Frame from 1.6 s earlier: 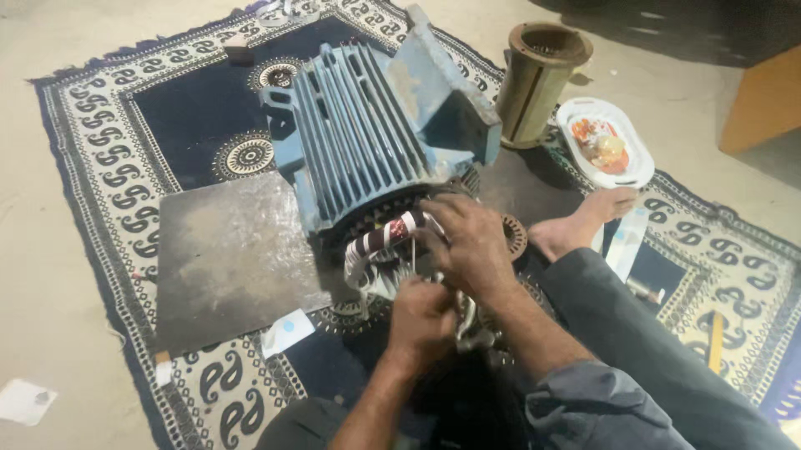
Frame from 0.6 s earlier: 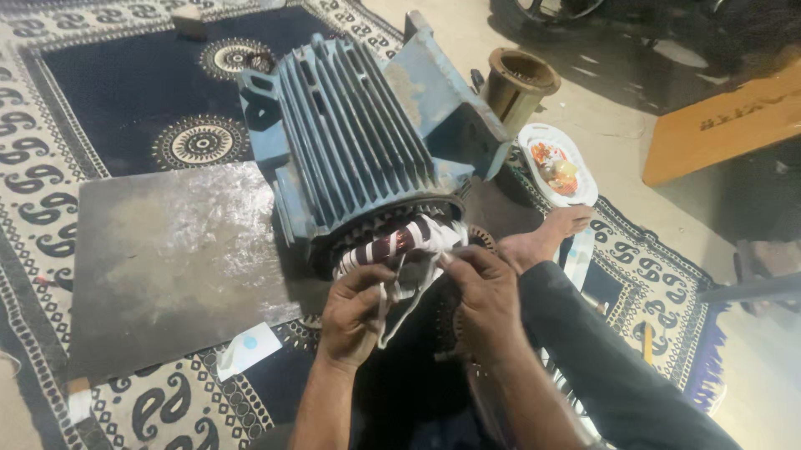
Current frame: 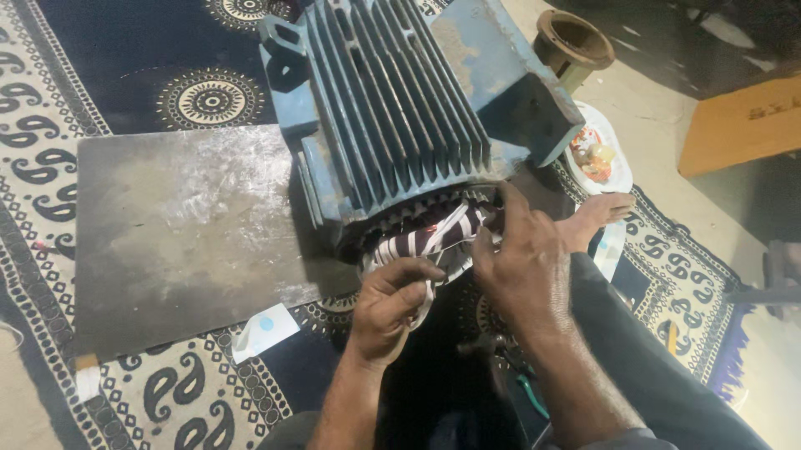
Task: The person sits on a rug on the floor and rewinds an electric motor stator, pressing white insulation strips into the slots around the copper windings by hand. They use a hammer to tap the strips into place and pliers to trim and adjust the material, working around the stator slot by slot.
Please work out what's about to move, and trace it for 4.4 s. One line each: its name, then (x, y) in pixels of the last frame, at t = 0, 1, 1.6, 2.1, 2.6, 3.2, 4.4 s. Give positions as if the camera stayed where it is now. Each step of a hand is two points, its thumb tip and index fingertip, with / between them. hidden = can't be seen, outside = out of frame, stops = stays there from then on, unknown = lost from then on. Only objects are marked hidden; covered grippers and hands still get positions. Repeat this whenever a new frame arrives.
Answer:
white binding tape: (425, 300) (427, 305) (431, 307) (480, 258) (523, 311) (496, 349) (519, 346)
left hand: (423, 288)/(436, 277) (426, 289)/(439, 279) (430, 294)/(443, 283) (424, 292)/(436, 281) (455, 283)/(456, 264) (478, 264)/(476, 190) (467, 290)/(482, 262)
right hand: (486, 232)/(508, 189) (489, 231)/(503, 190) (496, 220)/(516, 181) (492, 293)/(505, 258) (587, 406)/(573, 401) (500, 403)/(490, 421) (588, 422)/(558, 432)

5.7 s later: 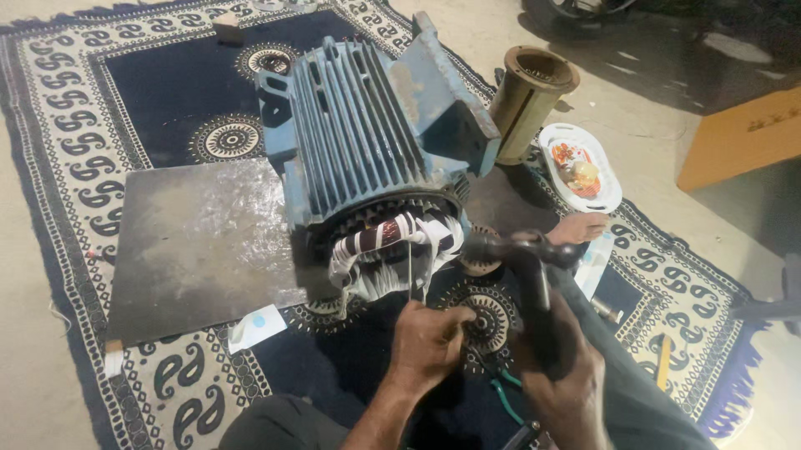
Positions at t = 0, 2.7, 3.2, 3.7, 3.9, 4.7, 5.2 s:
white binding tape: (411, 273) hidden hidden (471, 196) (484, 302) (451, 290) (419, 286)
ball-peen hammer: (533, 294) (425, 304) (400, 363) (442, 401) (440, 400) (433, 397) (429, 394)
right hand: (522, 344)/(549, 300) (421, 332)/(414, 317) (419, 388)/(421, 373) (439, 384)/(443, 363) (410, 328)/(416, 308) (401, 293)/(401, 303) (406, 292)/(401, 328)

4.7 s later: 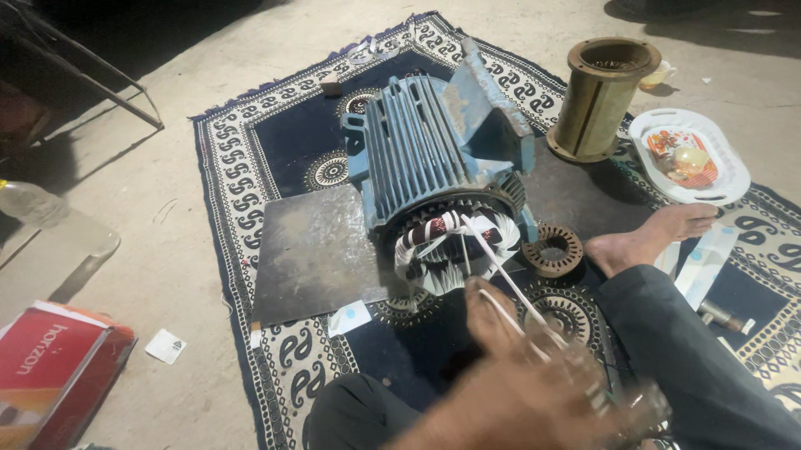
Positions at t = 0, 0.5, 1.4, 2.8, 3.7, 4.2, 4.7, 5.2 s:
white binding tape: (507, 281) (488, 284) (485, 270) (475, 316) (461, 306) (461, 306) (467, 300) (480, 268)
left hand: (570, 401)/(599, 382) (453, 234)/(459, 161) (457, 261)/(466, 218) (464, 276)/(471, 259) (462, 279)/(473, 263) (464, 275)/(473, 262) (471, 269)/(474, 258) (472, 272)/(475, 255)
right hand: (467, 288)/(472, 299) (474, 288)/(474, 324) (495, 301)/(491, 328) (440, 388)/(429, 368) (499, 261)/(486, 216) (503, 249)/(484, 221) (501, 243)/(490, 218) (505, 245)/(495, 210)

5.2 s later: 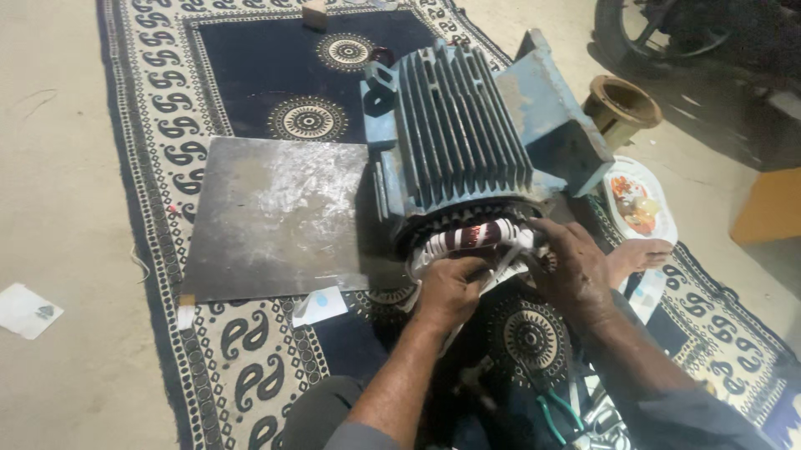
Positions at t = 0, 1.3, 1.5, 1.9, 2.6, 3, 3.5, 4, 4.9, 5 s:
white binding tape: (491, 278) (463, 322) (465, 318) (462, 317) (461, 324) (500, 327) (481, 340) (482, 339) (476, 339) (480, 335)
green-handled pliers: (553, 405) (553, 405) (553, 405) (553, 405) (535, 392) (539, 356) (532, 297) (548, 293) (531, 302) (522, 297)
left hand: (478, 279)/(483, 262) (461, 273)/(470, 264) (458, 275)/(469, 265) (462, 275)/(469, 266) (465, 260)/(469, 252) (461, 252)/(470, 248) (461, 264)/(470, 259) (459, 265)/(465, 259) (464, 259)/(471, 256) (465, 259)/(473, 257)
right hand: (524, 260)/(531, 224) (518, 277)/(498, 243) (517, 273)/(502, 239) (590, 279)/(588, 241) (524, 407)/(536, 399) (514, 363)/(506, 372) (510, 310)/(515, 304) (527, 307)/(532, 299) (514, 310)/(517, 320) (509, 312)/(514, 322)

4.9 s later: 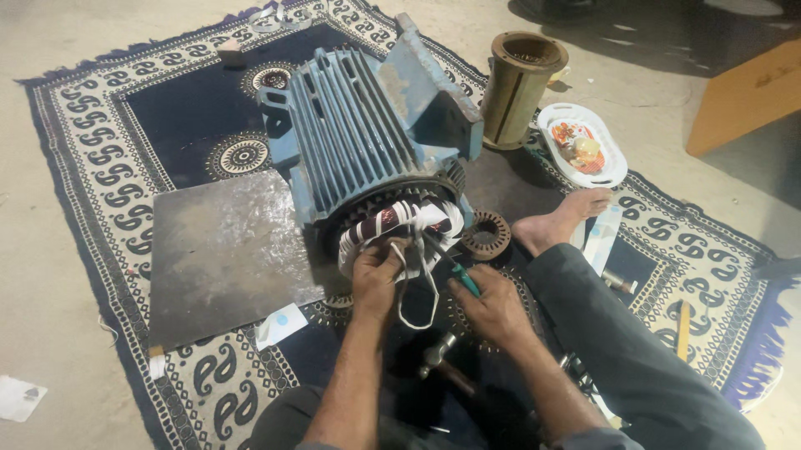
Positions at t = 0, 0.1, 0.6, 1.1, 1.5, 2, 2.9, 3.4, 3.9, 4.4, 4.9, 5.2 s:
white binding tape: (428, 319) (431, 313) (404, 308) (410, 304) (419, 293) (411, 301) (389, 238) (399, 229) (405, 241) (398, 229) stops
green-handled pliers: (458, 270) (451, 268) (462, 261) (458, 253) (455, 262) (504, 268) (535, 339) stops
left hand: (399, 246)/(405, 242) (399, 246)/(408, 241) (387, 248)/(395, 244) (387, 252)/(393, 247) (388, 249)/(383, 235) (386, 250)/(390, 244) (401, 266)/(397, 255) (415, 269)/(410, 258) (421, 263)/(414, 254) (398, 252)/(403, 241) (410, 257)/(404, 246) (421, 263)/(409, 253)
right hand: (452, 282)/(462, 290) (451, 285)/(461, 292) (465, 284)/(471, 274) (463, 282)/(466, 262) (449, 283)/(462, 278) (498, 284)/(501, 283) (641, 155)/(665, 179) (568, 177)/(657, 181) (553, 198)/(653, 176) (562, 195)/(655, 187) (571, 183)/(657, 180) (539, 181)/(578, 176)

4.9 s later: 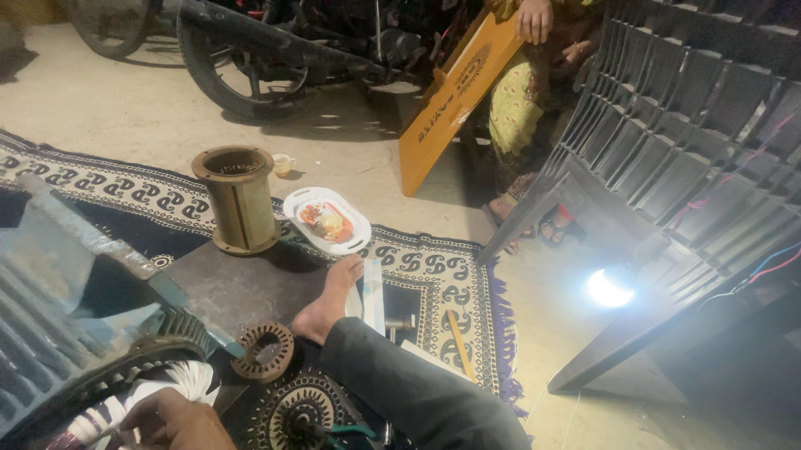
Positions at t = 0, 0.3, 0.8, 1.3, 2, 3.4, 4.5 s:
white binding tape: (123, 431) (120, 428) outside (185, 440) (229, 445) outside (259, 445)
left hand: (166, 439)/(155, 429) (183, 438)/(164, 434) (120, 442)/(122, 426) outside/(127, 443) (141, 446)/(146, 435) (125, 417)/(121, 403) (259, 439)/(259, 433)
right hand: (300, 276)/(364, 245) (266, 290)/(303, 268) (201, 416)/(203, 378) (210, 420)/(223, 392) (292, 400)/(295, 379) outside outside/(35, 373)

